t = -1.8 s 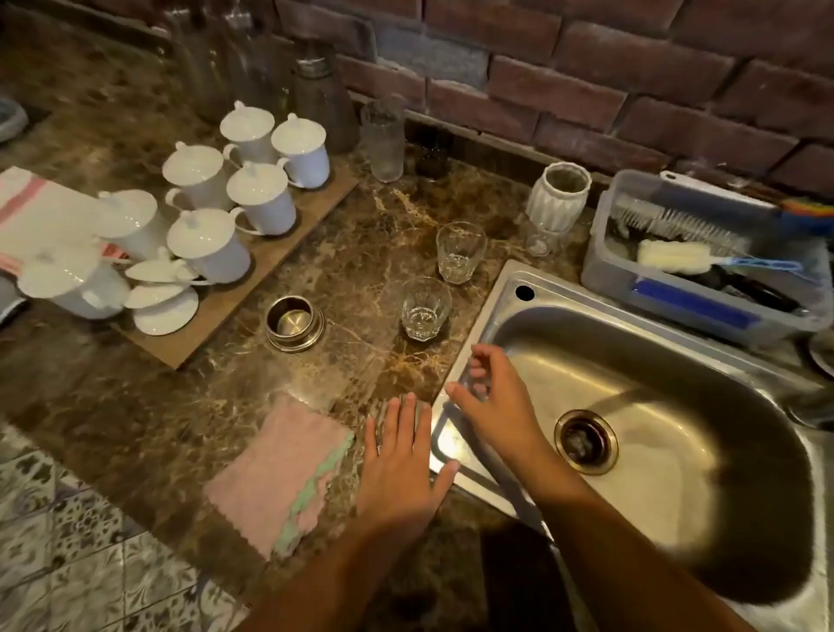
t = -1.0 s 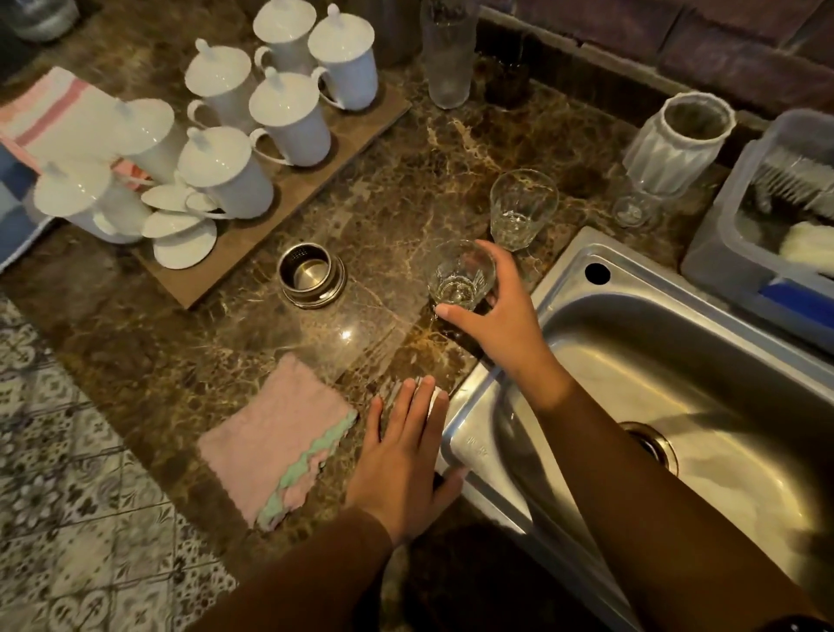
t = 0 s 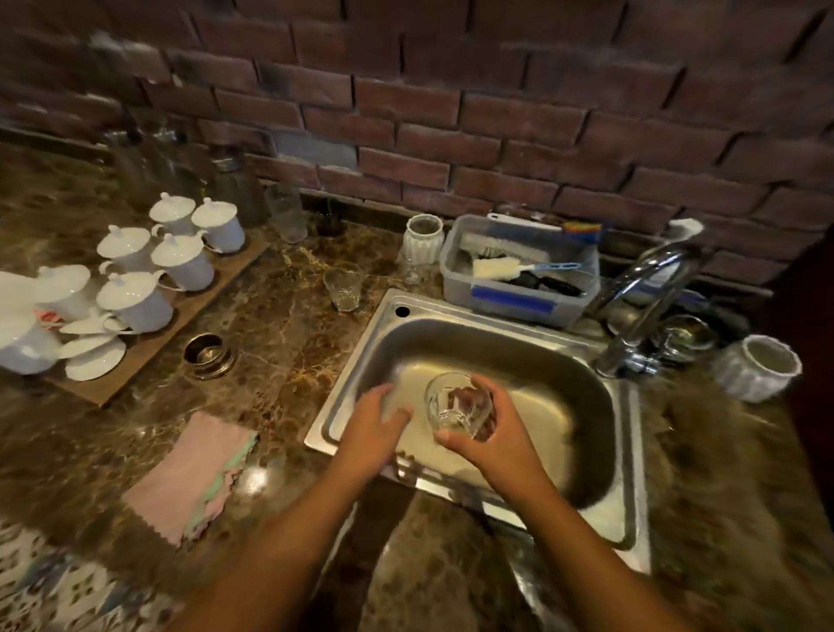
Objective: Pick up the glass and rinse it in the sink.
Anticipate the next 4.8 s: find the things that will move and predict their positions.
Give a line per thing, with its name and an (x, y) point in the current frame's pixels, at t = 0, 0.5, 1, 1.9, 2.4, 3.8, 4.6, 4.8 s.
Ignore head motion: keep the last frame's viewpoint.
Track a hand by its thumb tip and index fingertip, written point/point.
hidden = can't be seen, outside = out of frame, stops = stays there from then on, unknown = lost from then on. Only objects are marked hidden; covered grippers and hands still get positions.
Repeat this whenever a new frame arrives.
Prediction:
clear faceted drinking glass: (457, 405) (547, 412) (567, 395) (550, 374) (548, 380) (537, 364) stops
left hand: (407, 407)/(395, 386) (556, 398)/(545, 370) (574, 375)/(571, 367) (567, 355)/(551, 363) (563, 361)/(545, 369) (540, 364)/(546, 343) (512, 328)/(542, 344) (512, 328)/(549, 352)
right hand: (431, 441)/(464, 382) (520, 442)/(550, 386) (593, 402)/(604, 372) (671, 335)/(642, 345) (674, 336)/(644, 348) (621, 368)/(629, 360) (532, 354)/(550, 335) (539, 352)/(554, 332)

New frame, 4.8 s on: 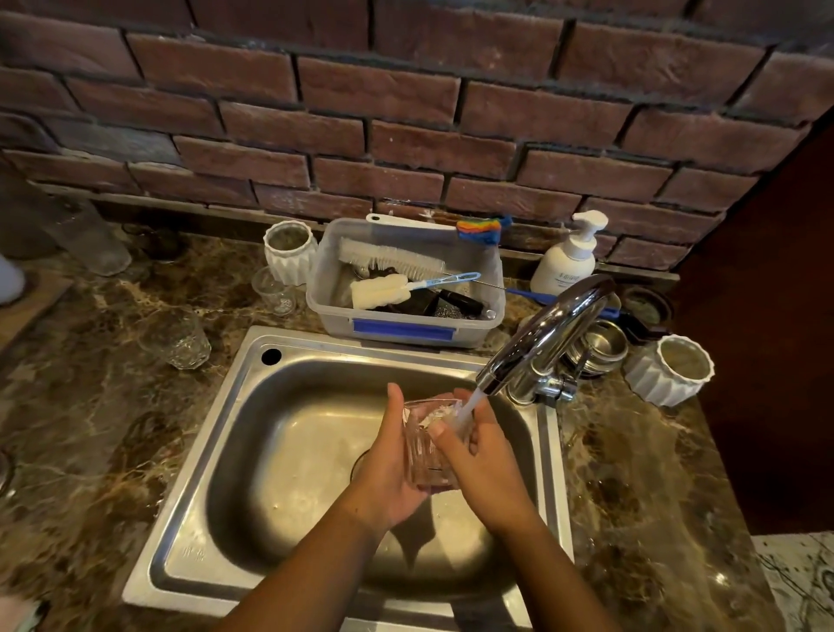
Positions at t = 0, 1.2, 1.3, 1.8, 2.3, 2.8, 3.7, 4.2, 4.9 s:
clear faceted drinking glass: (434, 443) (439, 441) (439, 444) (440, 442) (435, 447) (443, 448) (447, 445) (455, 453) (445, 445)
left hand: (396, 388)/(450, 404) (414, 396)/(459, 408) (404, 392)/(448, 401) (412, 389)/(455, 413) (399, 395)/(453, 413) (419, 390)/(465, 411) (428, 390)/(460, 404) (427, 393)/(449, 405) (413, 403)/(447, 421)
right hand: (430, 425)/(448, 392) (441, 402)/(448, 395) (466, 395)/(442, 398) (461, 398)/(450, 394) (467, 390)/(440, 399) (440, 407)/(459, 393) (443, 404)/(461, 393) (479, 405)/(458, 402) (469, 414)/(445, 406)

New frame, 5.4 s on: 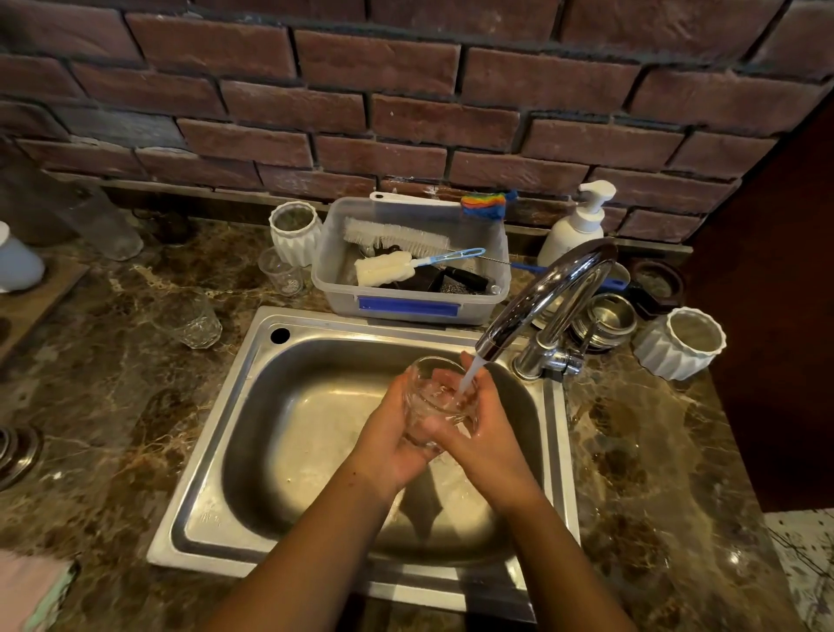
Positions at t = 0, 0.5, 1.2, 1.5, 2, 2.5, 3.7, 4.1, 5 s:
clear faceted drinking glass: (439, 403) (456, 397) (452, 408) (443, 410) (445, 413) (452, 409) (434, 410) (427, 401) (431, 399)
left hand: (420, 371)/(446, 382) (429, 372)/(464, 388) (429, 369)/(455, 393) (427, 369)/(439, 386) (421, 375)/(436, 378) (431, 376)/(449, 381) (422, 395)/(450, 402) (411, 386)/(434, 392) (411, 378)/(438, 395)
right hand: (419, 421)/(449, 362) (429, 427)/(460, 365) (434, 440)/(462, 364) (434, 432)/(457, 372) (444, 396)/(455, 369) (455, 385)/(451, 371) (409, 410)/(429, 359) (410, 414)/(429, 356) (393, 428)/(436, 357)

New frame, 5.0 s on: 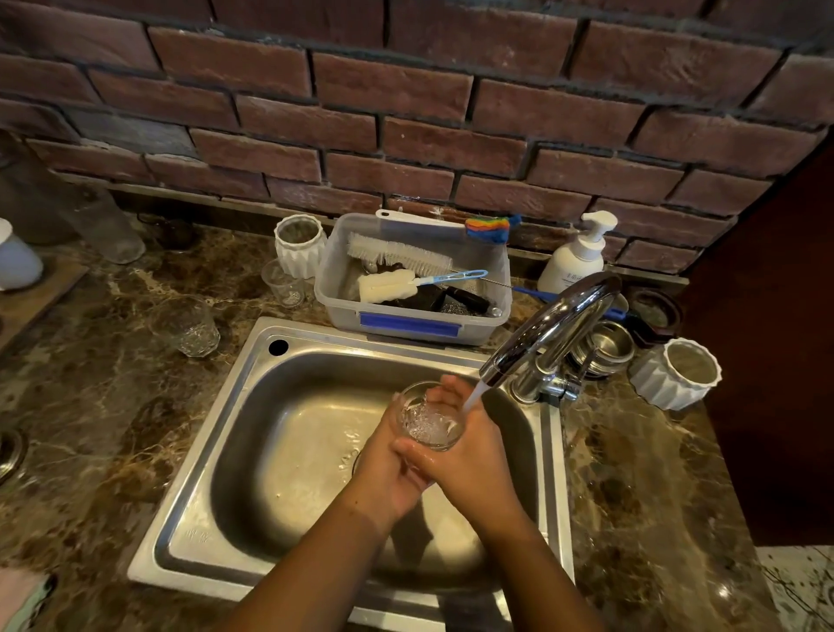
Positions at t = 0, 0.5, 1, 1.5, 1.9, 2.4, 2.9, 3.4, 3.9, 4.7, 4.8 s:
clear faceted drinking glass: (430, 420) (448, 435) (442, 434) (441, 436) (435, 448) (420, 492) (417, 518) (427, 536) (524, 527) (630, 439) (627, 436)
left hand: (411, 398)/(436, 416) (414, 394)/(458, 405) (413, 396)/(448, 411) (409, 400)/(435, 409) (408, 401)/(436, 408) (404, 435)/(443, 465) (399, 458)/(435, 491) (407, 472)/(444, 508) (522, 494)/(519, 494) (632, 451)/(631, 408) (629, 451)/(631, 404)
right hand: (392, 449)/(437, 378) (427, 441)/(458, 389) (411, 458)/(447, 398) (412, 466)/(445, 404) (411, 456)/(444, 404) (411, 449)/(403, 462) (420, 474)/(400, 486) (423, 493)/(409, 508) (533, 513)/(524, 492) (650, 474)/(656, 417) (645, 472)/(653, 416)

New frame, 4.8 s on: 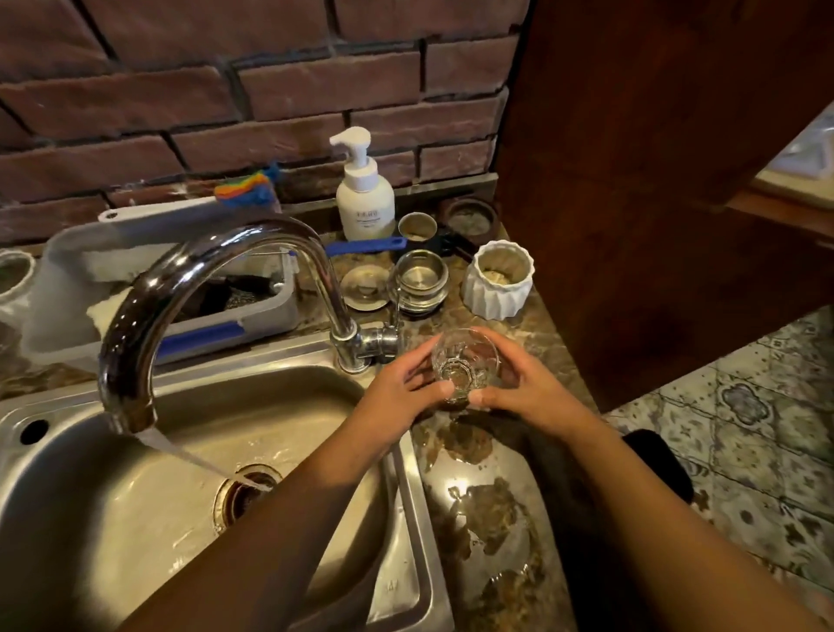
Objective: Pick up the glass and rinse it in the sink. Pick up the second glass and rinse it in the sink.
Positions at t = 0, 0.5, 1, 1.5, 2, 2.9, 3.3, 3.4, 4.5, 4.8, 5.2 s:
clear faceted drinking glass: outside outside outside outside outside outside outside outside (220, 474) (229, 475) (204, 457)
left hand: (451, 389)/(445, 336) (446, 385)/(437, 336) (424, 434)/(405, 383) outside/(153, 580) outside outside outside outside (142, 467)/(157, 431) (167, 457)/(210, 443) (147, 453)/(176, 422)
right hand: (475, 403)/(473, 338) (467, 394)/(465, 331) (453, 432)/(482, 382) (240, 596)/(263, 531) outside outside outside outside (172, 537)/(206, 449) (178, 530)/(212, 442) (158, 531)/(190, 429)

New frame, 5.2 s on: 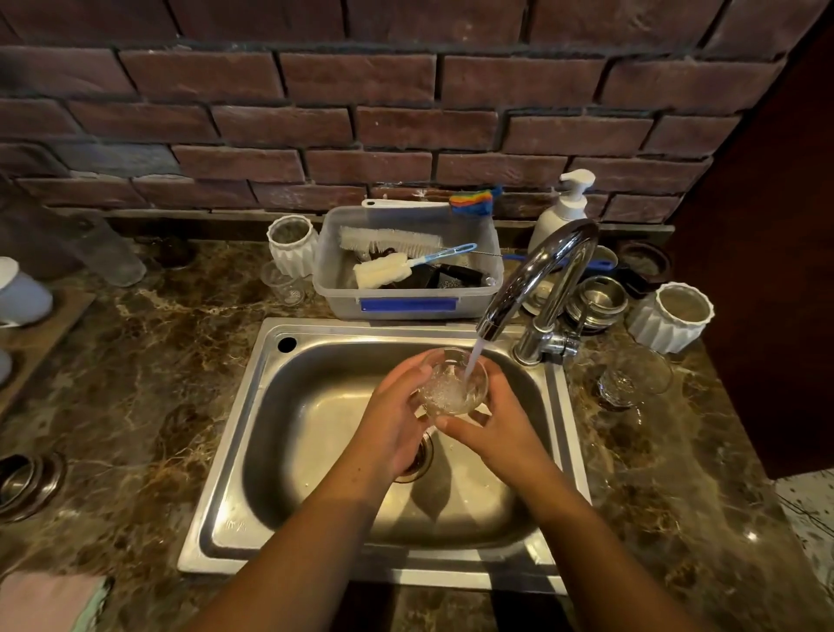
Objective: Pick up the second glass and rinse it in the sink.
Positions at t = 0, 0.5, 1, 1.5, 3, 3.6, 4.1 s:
clear faceted drinking glass: (452, 386) (451, 417) (454, 386) (450, 398) (452, 412) (444, 408) (454, 404)
left hand: (432, 368)/(444, 354) (429, 372)/(452, 382) (423, 364)/(446, 357) (423, 373)/(441, 370) (421, 377)/(442, 371) (415, 359)/(461, 366) (453, 358)/(472, 375)
right hand: (434, 423)/(457, 361) (437, 424)/(456, 391) (436, 416)/(464, 362) (431, 433)/(452, 374) (439, 426)/(453, 377) (429, 356)/(428, 366) (459, 341)/(455, 371)

